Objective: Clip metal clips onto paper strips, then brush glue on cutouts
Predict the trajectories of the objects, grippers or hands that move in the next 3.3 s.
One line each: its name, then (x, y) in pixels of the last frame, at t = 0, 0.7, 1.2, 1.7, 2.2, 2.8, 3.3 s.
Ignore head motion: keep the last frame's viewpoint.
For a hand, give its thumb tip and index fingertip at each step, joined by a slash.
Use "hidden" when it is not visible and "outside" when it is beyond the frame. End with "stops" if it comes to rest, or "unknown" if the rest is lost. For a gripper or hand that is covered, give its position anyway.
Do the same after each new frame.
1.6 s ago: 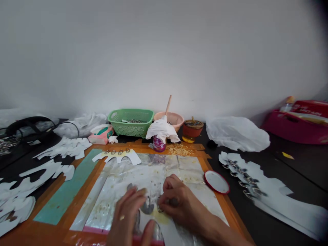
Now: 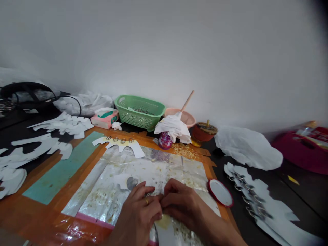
left hand: (156, 209)/(162, 220) (155, 208)/(160, 214) (156, 208)/(164, 207) (156, 205)/(158, 218) (155, 203)/(161, 206) (152, 197)/(159, 205) (150, 205)/(155, 209)
right hand: (163, 207)/(159, 213) (166, 219)/(164, 225) (171, 219)/(169, 229) (171, 224)/(166, 225) (172, 229)/(169, 226) (179, 227)/(168, 216) (176, 235)/(174, 228)

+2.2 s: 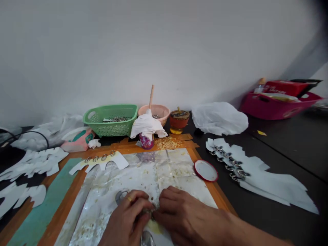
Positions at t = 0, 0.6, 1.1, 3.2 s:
white scalloped strip with metal rings: (152, 220) (154, 222) (152, 219) (147, 214)
left hand: (145, 212)/(152, 212) (143, 207)/(152, 212) (142, 216)/(147, 218) (141, 214)/(144, 208)
right hand: (167, 232)/(164, 231) (172, 227)/(160, 220) (171, 238)/(168, 231) (171, 231)/(158, 230)

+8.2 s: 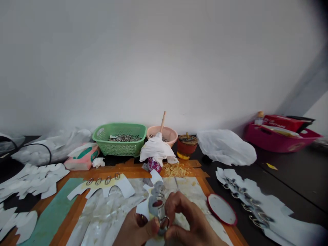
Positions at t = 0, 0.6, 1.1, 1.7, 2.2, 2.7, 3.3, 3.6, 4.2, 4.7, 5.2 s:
white scalloped strip with metal rings: (155, 206) (151, 206) (156, 216) (156, 211) (163, 218) (153, 217) (154, 215) (162, 217) (168, 225) (167, 226) (161, 222)
left hand: (157, 219)/(163, 205) (158, 211)/(154, 198) (154, 202)/(152, 198) (169, 228)/(161, 215) (158, 209)/(158, 217) (159, 205)/(151, 223) (160, 213)/(157, 228) (171, 227)/(165, 240) (178, 238)/outside (173, 222)/(166, 240) (167, 218)/(164, 232)
right hand: (163, 232)/(173, 226) (166, 233)/(163, 233) (164, 228)/(164, 231) (163, 211)/(170, 230) (166, 209)/(173, 226) (158, 231)/(162, 242) (166, 234)/(163, 242) (169, 219)/(161, 214) (165, 212)/(170, 225) (177, 189)/(166, 218) (169, 196)/(166, 221)

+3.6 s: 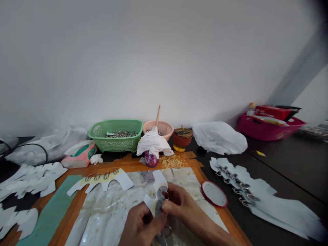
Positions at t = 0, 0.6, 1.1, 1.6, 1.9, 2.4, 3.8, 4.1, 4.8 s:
white scalloped strip with metal rings: (159, 204) (165, 210) (165, 211) (159, 208) (164, 214) (159, 212) (148, 205) (149, 202) (148, 199)
left hand: (167, 212)/(162, 224) (173, 220)/(167, 230) (168, 207)/(163, 224) (163, 204)/(162, 218) (171, 216)/(165, 227) (162, 199)/(154, 218) (147, 184)/(147, 200) (156, 195)/(154, 202) (159, 199)/(150, 196)
right hand: (164, 204)/(158, 201) (161, 198)/(167, 210) (172, 178)/(163, 205) (165, 185)/(162, 208) (159, 203)/(164, 214) (170, 184)/(162, 208) (156, 211)/(161, 213) (158, 211)/(164, 213) (160, 202)/(167, 211)

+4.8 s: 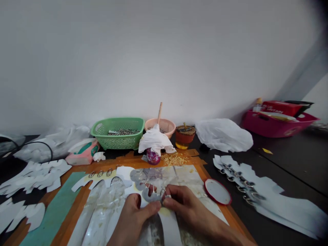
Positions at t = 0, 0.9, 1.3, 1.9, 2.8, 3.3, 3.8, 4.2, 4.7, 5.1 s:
white scalloped strip with metal rings: (150, 196) (154, 200) (165, 205) (179, 201) (254, 193) (253, 191) stops
white scalloped strip with yellow glue and metal rings: (101, 178) (101, 178) (101, 178) (101, 178) (101, 178) (101, 178) (101, 178) (116, 174) (123, 169) (151, 180)
left hand: (161, 196)/(152, 193) (174, 223)/(165, 217) (176, 231)/(165, 215) (172, 221)/(169, 191) (172, 208)/(174, 199) (174, 215)/(177, 207) (103, 165)/(115, 183) (85, 185)/(79, 168) (92, 170)/(91, 170) (121, 188)/(125, 173)
right hand: (161, 198)/(169, 208) (156, 205)/(163, 211) (161, 203)/(171, 208) (172, 176)/(173, 182) (240, 171)/(233, 167) (255, 162)/(243, 161) (152, 184)/(150, 185) (130, 178)/(128, 172) (120, 177)/(123, 168) (164, 192)/(163, 179)

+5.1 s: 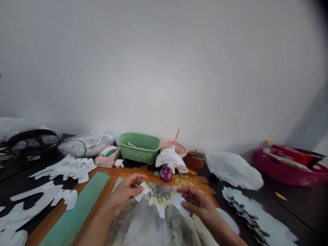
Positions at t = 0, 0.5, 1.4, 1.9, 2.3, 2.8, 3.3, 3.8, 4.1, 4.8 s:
white scalloped strip with yellow glue and metal rings: (160, 197) (175, 227) (163, 241) (162, 237) (163, 239) (164, 235) (167, 234) (166, 234) (165, 235) (163, 236)
left hand: (145, 189)/(145, 179) (156, 221)/(165, 200) (162, 222)/(165, 203) (159, 189)/(159, 184) (164, 216)/(160, 188) (167, 211)/(158, 184) (168, 206)/(155, 182) (169, 209)/(159, 185) (169, 211)/(161, 187) (166, 211)/(161, 195)
right hand: (179, 201)/(176, 193) (209, 230)/(201, 221) (167, 209)/(168, 214) (166, 203)/(169, 210) (165, 205)/(167, 212) (165, 201)/(168, 209) (166, 200)/(166, 207) (166, 201)/(166, 206) (165, 204)/(167, 206) (166, 210)/(163, 210)

